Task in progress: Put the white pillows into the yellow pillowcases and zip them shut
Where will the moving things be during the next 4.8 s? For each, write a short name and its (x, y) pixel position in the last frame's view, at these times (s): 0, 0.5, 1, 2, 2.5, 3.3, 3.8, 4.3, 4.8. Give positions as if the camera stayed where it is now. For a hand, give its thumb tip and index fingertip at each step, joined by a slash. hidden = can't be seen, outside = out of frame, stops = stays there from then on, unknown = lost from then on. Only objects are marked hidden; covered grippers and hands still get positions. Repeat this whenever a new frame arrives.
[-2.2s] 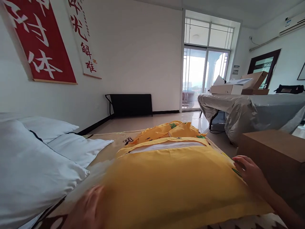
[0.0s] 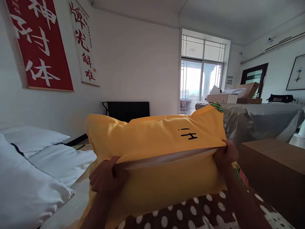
pillow in yellow pillowcase: (160, 162) (163, 163) (162, 167) (160, 169) (162, 168) (161, 170) (162, 168) (164, 166) (164, 166)
right hand: (223, 145)/(218, 145) (206, 154)/(206, 153) (174, 169)/(166, 164) (209, 160)/(205, 143) (184, 164)/(179, 166) (176, 175)/(180, 174) (175, 176)/(170, 175) (130, 199)/(123, 198) (128, 198)/(119, 195)

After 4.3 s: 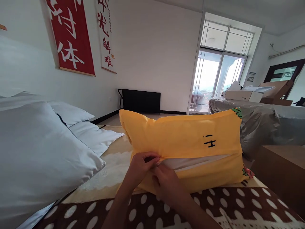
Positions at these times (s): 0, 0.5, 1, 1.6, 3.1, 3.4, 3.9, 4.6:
left hand: (160, 158)/(161, 159) (159, 158)/(160, 157) (158, 156)/(158, 157) (159, 158)/(160, 158) (145, 163)/(147, 164) (155, 158)/(156, 160) (154, 154)/(155, 162) (155, 154)/(154, 162)
right hand: (157, 175)/(151, 173) (157, 174)/(148, 170) (149, 169)/(149, 172) (154, 168)/(150, 172) (162, 163)/(157, 168) (162, 163)/(157, 164) (167, 161)/(162, 163) (178, 161)/(175, 163)

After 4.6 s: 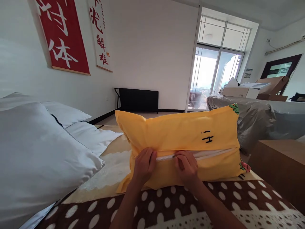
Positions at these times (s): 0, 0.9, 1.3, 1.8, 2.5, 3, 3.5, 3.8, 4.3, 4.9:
pillow in yellow pillowcase: (181, 151) (183, 148) (182, 148) (181, 148) (178, 149) (188, 146) (196, 146) (192, 145) (188, 146) (189, 147)
left hand: (154, 153)/(153, 161) (177, 162)/(180, 157) (175, 161)/(179, 155) (174, 158)/(176, 154) (171, 157)/(175, 155) (180, 158)/(182, 155) (207, 147)/(212, 149) (210, 148)/(214, 150) (210, 146)/(209, 151) (206, 144)/(206, 148)
right hand: (177, 158)/(174, 160) (186, 160)/(182, 159) (187, 160)/(182, 158) (192, 155)/(188, 155) (207, 152)/(205, 154) (221, 152)/(219, 155) (224, 152)/(220, 155) (222, 151)/(219, 151) (214, 151)/(212, 156) (222, 149)/(219, 150)

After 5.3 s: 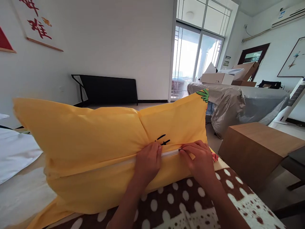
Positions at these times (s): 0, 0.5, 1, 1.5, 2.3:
left hand: (160, 147)/(160, 152) (160, 147)/(160, 152) (160, 147)/(160, 153) (163, 151)/(165, 157) (163, 153)/(166, 157)
right hand: (183, 150)/(181, 154) (195, 145)/(192, 148) (197, 139)/(195, 142) (202, 139)/(202, 144) (208, 139)/(207, 138)

